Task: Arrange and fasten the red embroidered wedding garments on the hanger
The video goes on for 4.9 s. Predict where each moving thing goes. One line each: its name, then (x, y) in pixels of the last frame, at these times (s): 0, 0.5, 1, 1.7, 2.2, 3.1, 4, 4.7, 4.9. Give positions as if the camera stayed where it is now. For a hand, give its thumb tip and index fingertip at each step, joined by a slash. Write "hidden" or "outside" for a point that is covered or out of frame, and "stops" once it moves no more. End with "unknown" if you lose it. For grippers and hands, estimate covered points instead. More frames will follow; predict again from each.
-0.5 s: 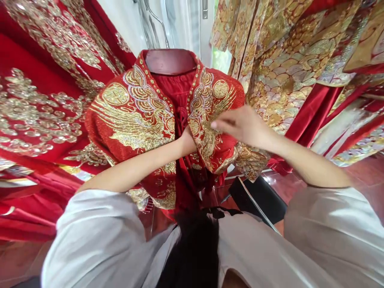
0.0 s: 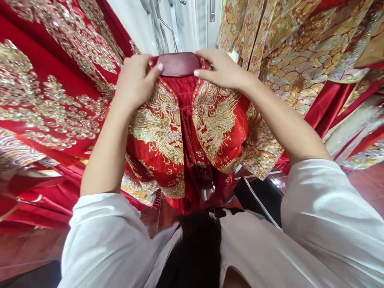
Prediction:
red jacket with gold phoenix embroidery: (183, 128) (183, 120) (184, 124) (186, 125) (188, 122) (191, 122) stops
left hand: (161, 65)/(154, 70) (140, 29)/(135, 47) (148, 86)/(152, 85) (155, 98)/(137, 88) (175, 151)/(170, 142) (199, 172)/(198, 170) (197, 185)/(196, 182) (185, 181)/(187, 182) (191, 179)/(190, 181)

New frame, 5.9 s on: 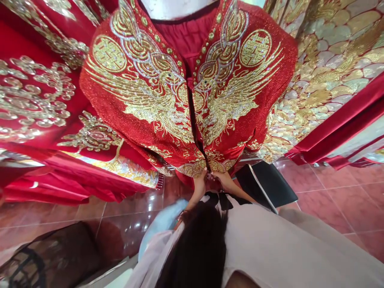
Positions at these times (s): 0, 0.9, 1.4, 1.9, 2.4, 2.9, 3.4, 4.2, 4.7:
right hand: (211, 173)/(213, 172) (208, 169)/(211, 163) (208, 168)/(211, 163) (208, 167)/(211, 162) (207, 168)/(210, 162) (207, 167)/(208, 165) (204, 168)/(205, 174) stops

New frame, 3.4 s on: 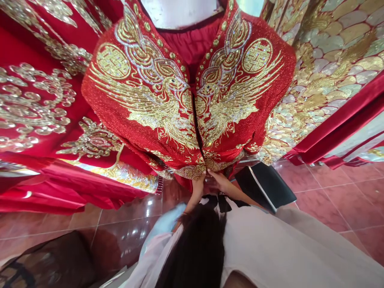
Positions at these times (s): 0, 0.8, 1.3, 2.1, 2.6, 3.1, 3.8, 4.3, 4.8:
left hand: (206, 171)/(202, 168) (208, 174)/(204, 174) (206, 174)/(203, 175) (207, 173)/(204, 175) (206, 172)/(204, 175) (205, 172)/(206, 171) (207, 173)/(205, 170) (204, 173)/(204, 171) (205, 171)/(202, 167)

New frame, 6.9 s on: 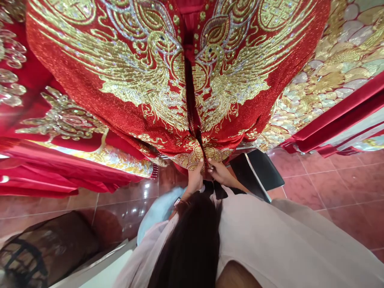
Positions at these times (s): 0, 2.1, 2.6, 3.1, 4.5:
red jacket with gold phoenix embroidery: (191, 80) (196, 87) (185, 84) (184, 79) (190, 94)
left hand: (203, 158)/(196, 151) (198, 155)/(199, 154) (207, 157)/(205, 153) unknown

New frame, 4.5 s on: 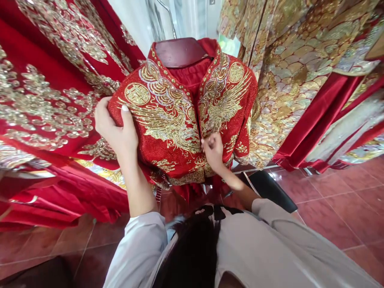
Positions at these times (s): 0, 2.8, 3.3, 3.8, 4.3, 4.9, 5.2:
red jacket with gold phoenix embroidery: (189, 124) (259, 198) (254, 195) (244, 188) stops
red pleated skirt with gold emblems: (192, 76) (186, 127) (186, 127) (188, 131) (190, 136) (190, 134) (191, 132)
left hand: (126, 109)/(113, 98) (128, 121)/(107, 104) (191, 130)/(187, 127) unknown
right hand: (204, 140)/(207, 142) (229, 182)/(231, 183) unknown

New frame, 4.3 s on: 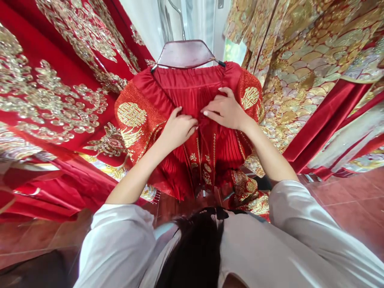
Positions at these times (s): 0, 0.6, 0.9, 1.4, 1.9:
left hand: (196, 125)/(195, 124) (195, 147)/(189, 148) (192, 146)/(190, 149) (181, 143)/(185, 143) (170, 111)/(153, 104)
right hand: (203, 112)/(202, 113) (210, 195)/(212, 192) (195, 150)/(196, 153) (194, 159)/(197, 167) (219, 100)/(229, 99)

